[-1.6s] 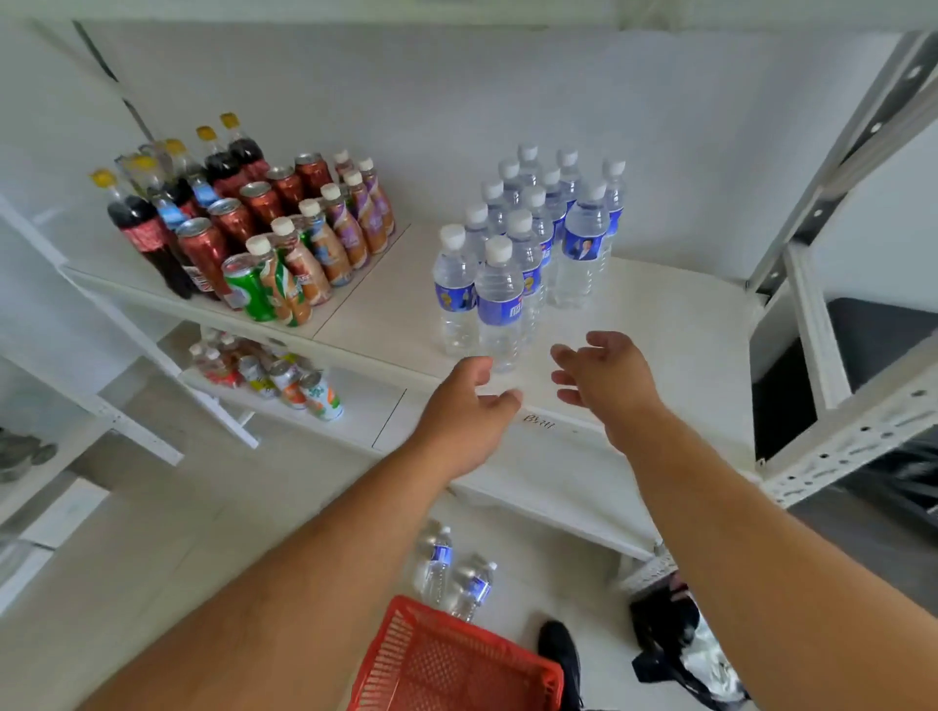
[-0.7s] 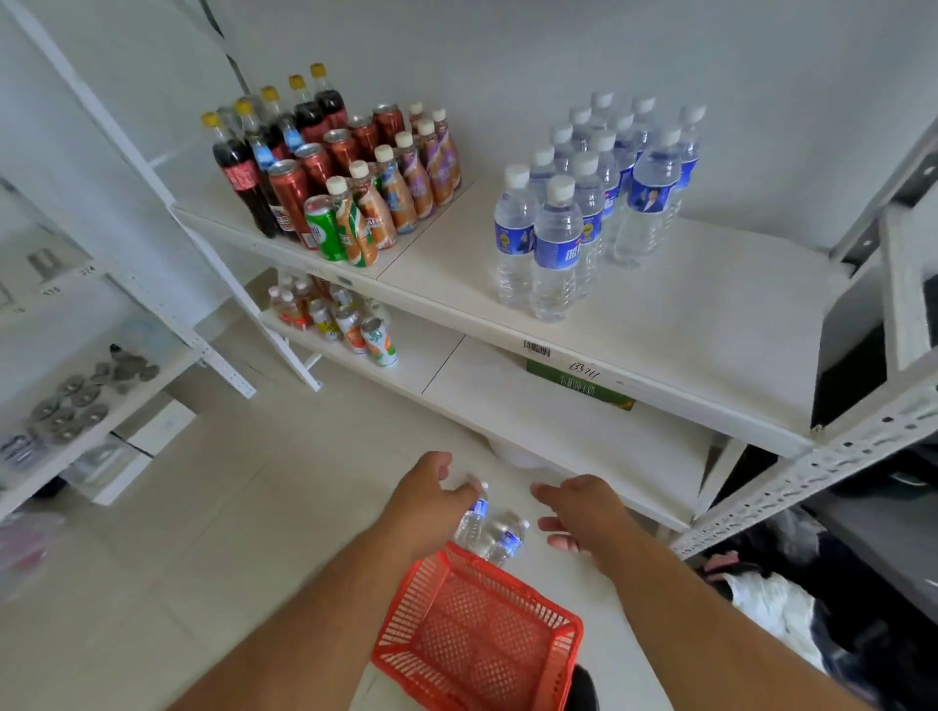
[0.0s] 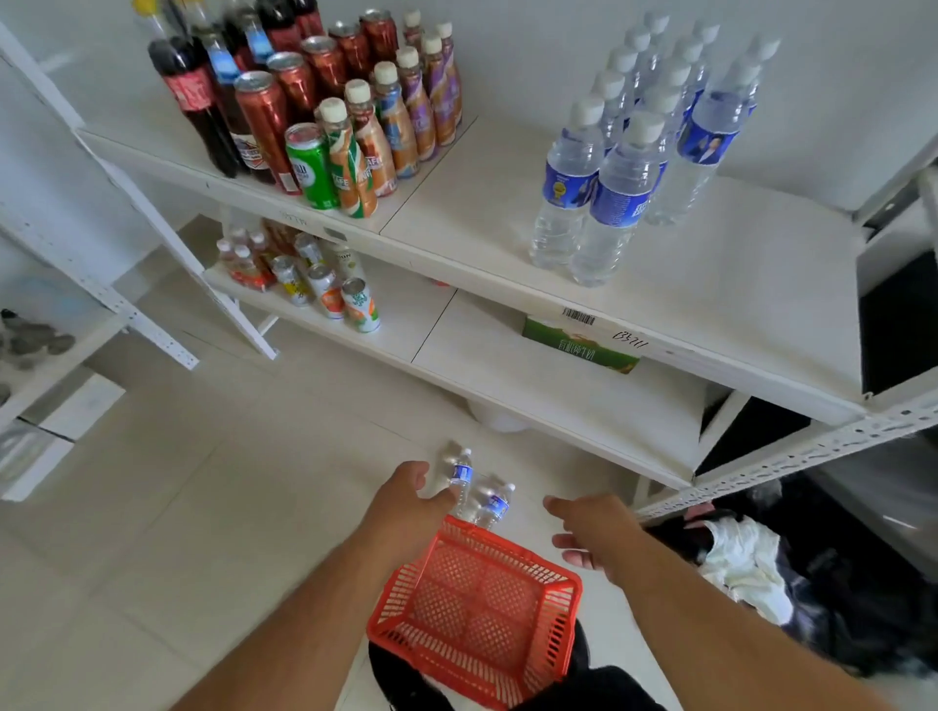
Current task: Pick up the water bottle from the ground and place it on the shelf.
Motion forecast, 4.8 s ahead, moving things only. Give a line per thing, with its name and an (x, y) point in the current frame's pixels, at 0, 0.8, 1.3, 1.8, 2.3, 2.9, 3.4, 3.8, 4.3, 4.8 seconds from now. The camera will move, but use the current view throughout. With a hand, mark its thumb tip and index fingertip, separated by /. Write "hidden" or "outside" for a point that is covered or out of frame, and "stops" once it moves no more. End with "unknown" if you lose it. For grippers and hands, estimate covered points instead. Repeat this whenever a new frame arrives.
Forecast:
clear water bottle with blue label: (492, 509) (492, 509) (492, 509) (503, 497) (504, 475) (531, 452) (636, 364) (713, 269) (721, 234) (704, 235)
left hand: (455, 483)/(426, 458) (476, 479)/(461, 475) (483, 501)/(470, 492) (492, 493)/(478, 483) (492, 472)/(471, 460) (501, 452)/(473, 414) (607, 372)/(567, 317) (686, 291)/(635, 248) (718, 261)/(665, 230) (725, 250)/(669, 228)
right hand: (543, 503)/(562, 519) (496, 491)/(512, 504) (486, 510)/(495, 517) (485, 503)/(500, 507) (488, 485)/(498, 485) (507, 474)/(520, 462) (593, 379)/(614, 366) (670, 287)/(696, 271) (688, 259)/(708, 248) (672, 254)/(693, 246)

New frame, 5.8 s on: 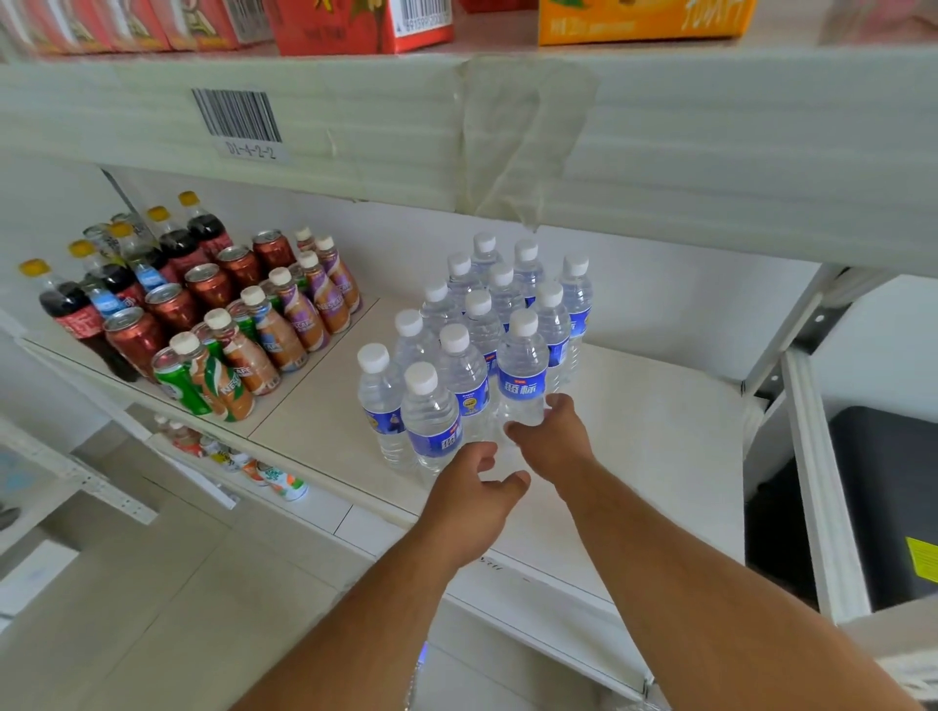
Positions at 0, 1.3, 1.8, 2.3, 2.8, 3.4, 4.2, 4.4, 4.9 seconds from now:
clear water bottle with blue label: (419, 663) (419, 663) (419, 663) (419, 663) (411, 662) (377, 642) (261, 692) (311, 681) (451, 568)
left hand: (524, 464)/(495, 434) outside (288, 710)/(274, 695) (358, 675)/(344, 665) (387, 663)/(378, 654) (343, 654)/(330, 643) outside/(172, 657) outside/(229, 658) (390, 631)/(377, 548)
right hand: (509, 421)/(543, 400) outside/(391, 693) (362, 686)/(391, 681) (389, 667)/(402, 677) (395, 666)/(408, 674) (360, 650)/(380, 651) outside outside (406, 604)/(451, 575)

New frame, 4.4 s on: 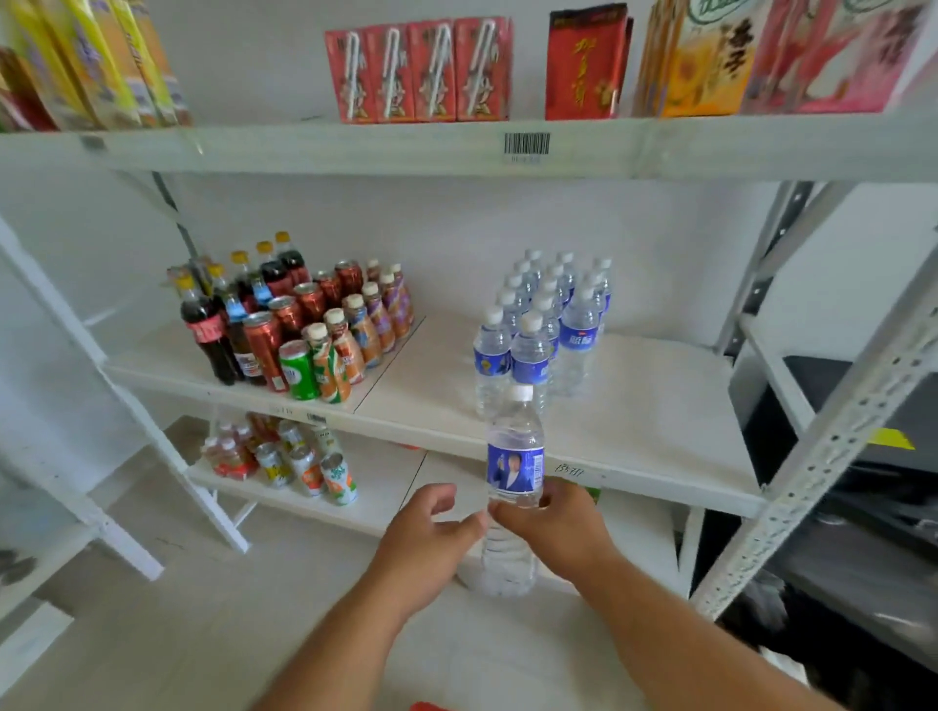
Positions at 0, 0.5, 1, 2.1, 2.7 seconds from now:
clear water bottle with blue label: (513, 490) (584, 420) (600, 381) (574, 369) (573, 366)
left hand: (485, 509)/(459, 479) (573, 432)/(538, 408) (591, 415)/(557, 397) (586, 396)/(557, 384) (581, 395)/(553, 384)
right hand: (495, 507)/(507, 509) (566, 435)/(583, 425) (583, 393)/(604, 381) (559, 383)/(579, 382) (564, 382)/(583, 382)

